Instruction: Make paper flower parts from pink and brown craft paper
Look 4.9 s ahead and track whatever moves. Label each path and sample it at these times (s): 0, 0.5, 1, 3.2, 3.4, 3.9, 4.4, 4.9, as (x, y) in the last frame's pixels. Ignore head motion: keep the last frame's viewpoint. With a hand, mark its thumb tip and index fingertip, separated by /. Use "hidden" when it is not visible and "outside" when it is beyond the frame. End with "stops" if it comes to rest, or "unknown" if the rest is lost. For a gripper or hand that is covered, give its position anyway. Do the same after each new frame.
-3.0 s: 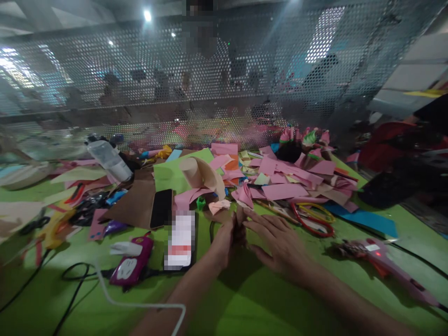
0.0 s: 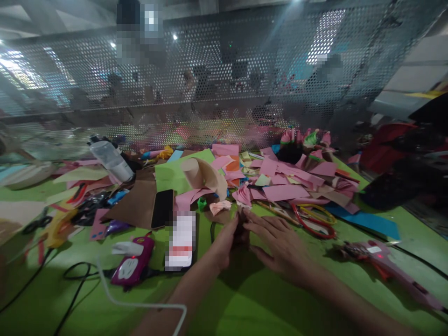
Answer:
pink paper flower with brown cone base: (243, 202) (242, 202) (242, 202) (258, 206) (257, 206) (256, 209) (256, 204) (260, 202)
right hand: (256, 242)/(243, 228) (255, 241)/(243, 228) (255, 242)/(244, 228) (253, 224)/(252, 209) (253, 224)/(253, 209) (251, 226)/(251, 210) (250, 224)/(250, 211) (256, 217)/(256, 208)

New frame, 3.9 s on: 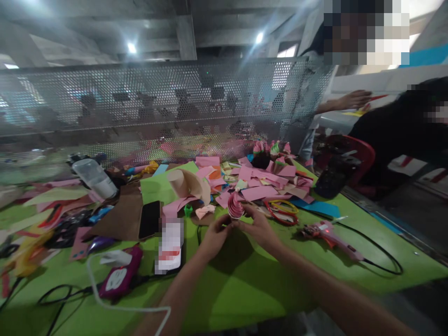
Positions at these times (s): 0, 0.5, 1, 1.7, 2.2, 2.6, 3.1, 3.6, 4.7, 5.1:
pink paper flower with brown cone base: (235, 207) (236, 204) (238, 202) (233, 206) (231, 209) (228, 216) (229, 213) (229, 214) (250, 147) (251, 149)
left hand: (240, 226)/(237, 221) (238, 225)/(237, 218) (232, 218)/(231, 208) (222, 209)/(224, 197) (224, 209)/(220, 191) (217, 205)/(221, 201) (223, 211)/(226, 206) (222, 209)/(224, 204) (222, 210)/(228, 217) (223, 212)/(233, 222)
right hand: (232, 222)/(232, 209) (231, 221)/(231, 211) (236, 215)/(236, 208) (235, 220)/(234, 213) (234, 223)/(233, 215) (235, 228)/(231, 219) (236, 232)/(231, 223) (233, 233)/(229, 223) (245, 152)/(249, 150) (249, 156)/(254, 154)

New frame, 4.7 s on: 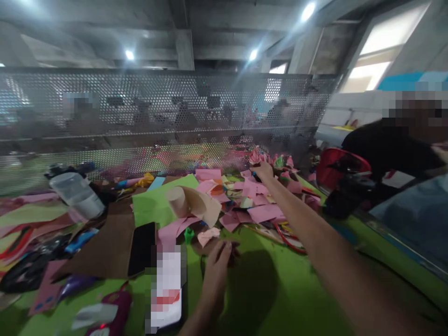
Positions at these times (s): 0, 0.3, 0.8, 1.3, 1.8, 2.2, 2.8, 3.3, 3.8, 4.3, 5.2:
small brown paper square: (206, 246) (206, 246) (206, 246) (206, 246) (206, 246) (206, 246) (206, 246) (216, 245) (215, 243) (225, 254) (254, 284)
left hand: (233, 240)/(238, 246) (235, 243)/(243, 252) (236, 243)/(244, 253) (237, 242)/(244, 251) (250, 266)/(250, 278) (210, 243)/(209, 230) (205, 237)/(202, 224) (216, 253)/(216, 242) (210, 251)/(216, 243) (219, 249)/(225, 240) outside
right hand: (250, 166)/(253, 163) (253, 170)/(257, 168) (252, 169)/(259, 168) (256, 166)/(259, 164) (265, 276)/(260, 274) (268, 284)/(262, 287) (276, 300)/(267, 302) (277, 303)/(269, 306) (279, 308)/(273, 312) (282, 309)/(273, 309) (286, 265)/(280, 261)

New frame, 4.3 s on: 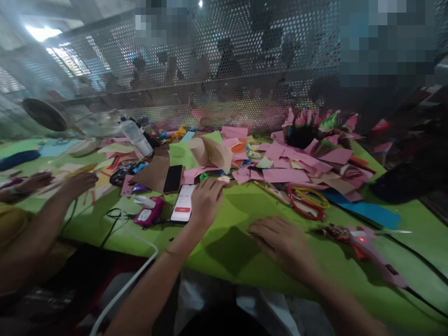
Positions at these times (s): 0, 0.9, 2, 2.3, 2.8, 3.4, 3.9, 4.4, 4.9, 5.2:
small brown paper square: (226, 195) (237, 216) (237, 216) (244, 219) stops
yellow wooden pencil: (272, 192) (272, 192) (272, 192) (272, 192) (275, 200) (279, 205) (278, 206) (277, 206) (280, 208) (280, 209)
left hand: (219, 189)/(226, 185) (254, 272)/(272, 264) unknown
right hand: (252, 235)/(247, 234) (270, 212)/(267, 208) (274, 203)/(271, 197) (277, 196)/(272, 192) (271, 202)/(262, 198) (268, 199)/(262, 202) (261, 202)/(266, 205) (261, 202)/(265, 206) (263, 206)/(267, 208) (263, 208)/(267, 211)

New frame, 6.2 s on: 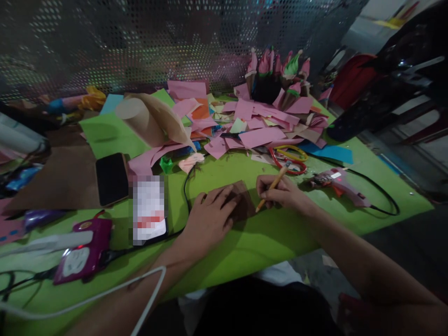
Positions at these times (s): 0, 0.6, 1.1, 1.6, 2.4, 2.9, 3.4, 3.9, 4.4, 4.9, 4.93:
yellow wooden pencil: (272, 189) (265, 177) (267, 179) (270, 189) (264, 177) (269, 185) (270, 183) (262, 178) (265, 182) (268, 193) (268, 193)
right hand: (260, 196)/(263, 197) (249, 178)/(253, 181) (252, 183)/(257, 184) (259, 197)/(261, 198) (248, 180)/(250, 182) (254, 193)/(258, 193) (253, 190)/(256, 190) (246, 181)/(249, 182) (248, 187)/(254, 188) (255, 205)/(260, 203) (255, 205)/(260, 204)

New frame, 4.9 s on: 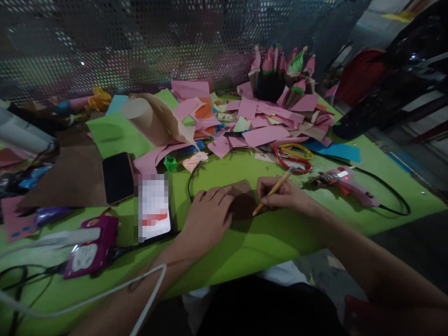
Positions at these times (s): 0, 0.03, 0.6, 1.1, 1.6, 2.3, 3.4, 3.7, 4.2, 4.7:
yellow wooden pencil: (272, 191) (272, 191) (263, 178) (266, 181) (270, 193) (261, 180) (269, 194) (261, 181) (261, 184) (265, 196)
left hand: (230, 210)/(233, 199) (230, 210)/(233, 199) (231, 211)/(233, 201) (231, 211)/(233, 200) (229, 212)/(233, 201) (229, 212)/(231, 201) (225, 217)/(228, 208) (225, 226)/(227, 211) (225, 227)/(227, 212) (227, 229)/(226, 214)
right hand: (259, 203)/(264, 202) (259, 203)/(264, 202) (248, 180)/(252, 181) (250, 185)/(255, 187) (256, 204)/(261, 203) (246, 182)/(250, 183) (252, 203)/(258, 203) (245, 185)/(250, 185) (244, 188)/(250, 188) (249, 206)/(255, 205)

